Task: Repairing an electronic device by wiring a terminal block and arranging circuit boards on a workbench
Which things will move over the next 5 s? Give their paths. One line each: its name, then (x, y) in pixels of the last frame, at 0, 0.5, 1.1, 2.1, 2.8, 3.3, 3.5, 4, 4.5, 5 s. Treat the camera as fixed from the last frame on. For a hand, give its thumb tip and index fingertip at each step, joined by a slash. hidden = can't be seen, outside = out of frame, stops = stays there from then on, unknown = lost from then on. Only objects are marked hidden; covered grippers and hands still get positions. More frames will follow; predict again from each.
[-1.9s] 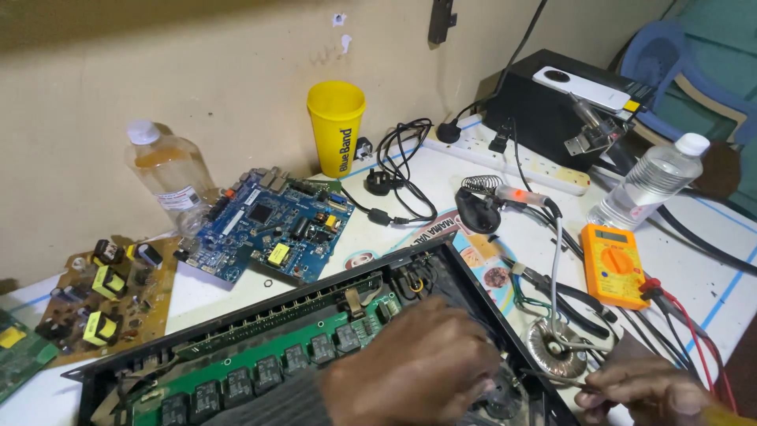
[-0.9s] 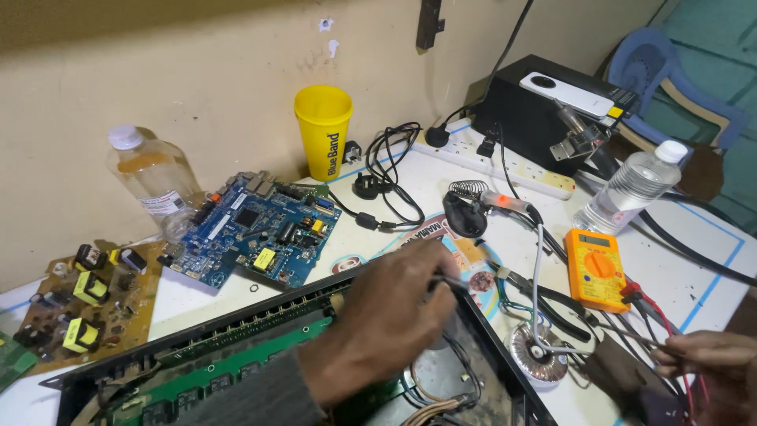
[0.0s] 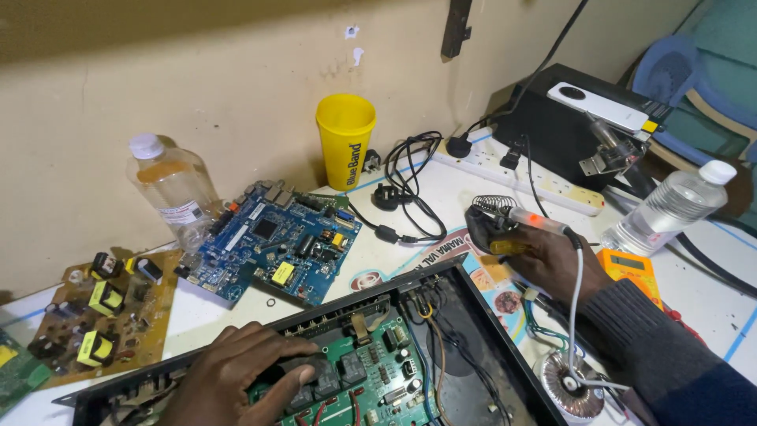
yellow-handled screwdriver: (511, 247) (515, 241) (666, 266) outside (477, 417) (472, 408) (473, 410) (494, 397) (569, 381) (537, 375)
black round metal disc: (300, 366) (298, 364) hidden (259, 382) stops
left hand: (309, 369)/(319, 348) (310, 364)/(319, 348) (347, 394)/(346, 384) outside/(444, 389) outside/(446, 380) outside/(447, 375) outside/(447, 376) outside/(442, 374) (441, 411)/(447, 406) (442, 419)/(442, 410)
right hand: (517, 256)/(502, 238) (510, 248)/(499, 237) (688, 218)/(680, 221) outside/(466, 419) (470, 425)/(448, 411) (463, 415)/(449, 404) (458, 419)/(446, 408) (492, 408)/(472, 396) (551, 392)/(566, 350) (521, 385)/(534, 354)

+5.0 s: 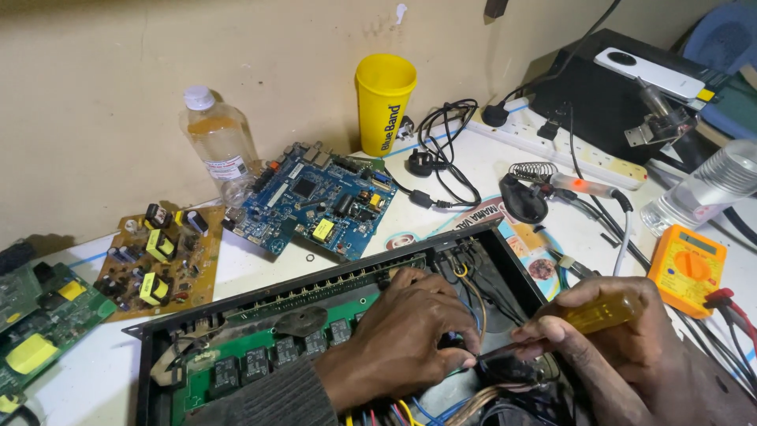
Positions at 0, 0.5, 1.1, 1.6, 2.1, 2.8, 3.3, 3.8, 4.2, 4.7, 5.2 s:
yellow-handled screwdriver: (574, 323) (547, 317) (551, 325) (516, 340) (529, 322) (509, 319) (513, 316) (519, 314) (519, 298) (522, 306) (517, 308)
left hand: (472, 366)/(473, 358) (463, 361)/(472, 356) (467, 361)/(467, 356) (459, 356)/(467, 361) (466, 358)/(471, 357) (519, 361)/(492, 346) (521, 361)/(515, 359) (505, 341)/(516, 342) (507, 341)/(514, 338) (510, 350)/(519, 352) (491, 342)/(511, 344)
right hand: (556, 332)/(571, 303) (518, 342)/(539, 300) (532, 340)/(558, 320) (557, 349)/(536, 360) (502, 343)/(557, 334) (516, 311)/(549, 304) (505, 296)/(566, 294) (508, 301)/(526, 291) (528, 306)/(502, 281) (513, 297)/(587, 291) (522, 306)/(568, 294)

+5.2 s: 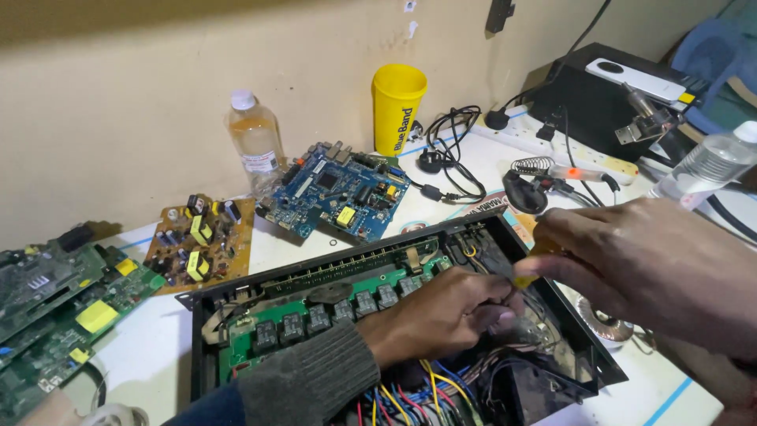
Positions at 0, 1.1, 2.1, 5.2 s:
yellow-handled screwdriver: (524, 278) (571, 252) (384, 301) (566, 188)
black round metal disc: (330, 292) hidden (351, 298) (569, 232)
open black chassis with green relay board: (390, 337) (390, 337) (378, 305) (420, 316)
left hand: (502, 308)/(520, 312) (445, 300)/(478, 268) (223, 365)/(222, 313) unknown
right hand: (528, 274)/(568, 265) (556, 272)/(586, 192) (361, 331)/(357, 281) (555, 193)/(540, 180)

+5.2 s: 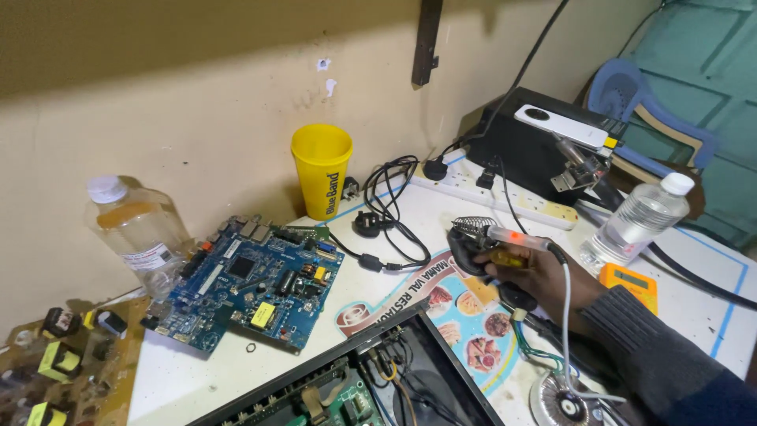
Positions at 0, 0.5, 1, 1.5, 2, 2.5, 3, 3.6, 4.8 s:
yellow-handled screwdriver: (506, 258) (537, 230) (430, 321) outside outside outside outside outside outside
right hand: (495, 264)/(478, 248) (525, 238)/(519, 236) (465, 272)/(458, 274) outside outside outside outside outside outside

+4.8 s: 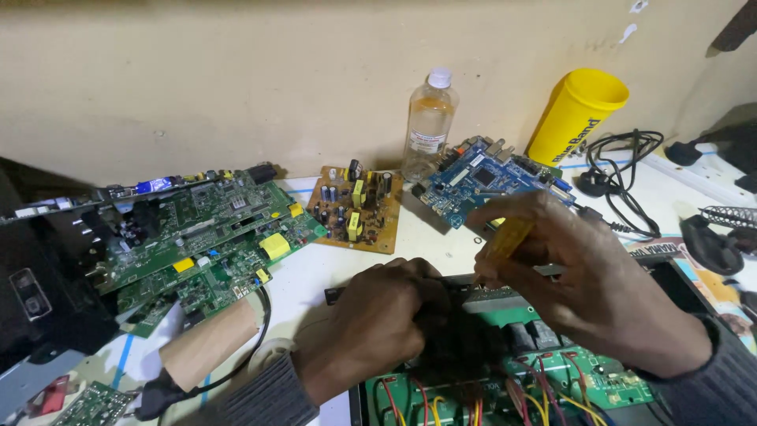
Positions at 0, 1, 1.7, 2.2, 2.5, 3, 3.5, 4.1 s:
yellow-handled screwdriver: (502, 246) (465, 258) (466, 263) (461, 259) (473, 247) (471, 254) (475, 261) (481, 264)
left hand: (416, 330)/(441, 306) (471, 295)/(464, 299) (471, 298)/(464, 303) (475, 295)/(470, 313) (477, 299)/(474, 304) (477, 293)/(470, 306) (477, 291)/(469, 310) (476, 294)/(474, 304)
right hand: (495, 273)/(478, 214) (453, 252)/(459, 227) (450, 236)/(511, 237) (464, 245)/(475, 239) (480, 239)/(482, 228) (472, 234)/(515, 225) (495, 264)/(463, 232) (468, 262)/(471, 214)

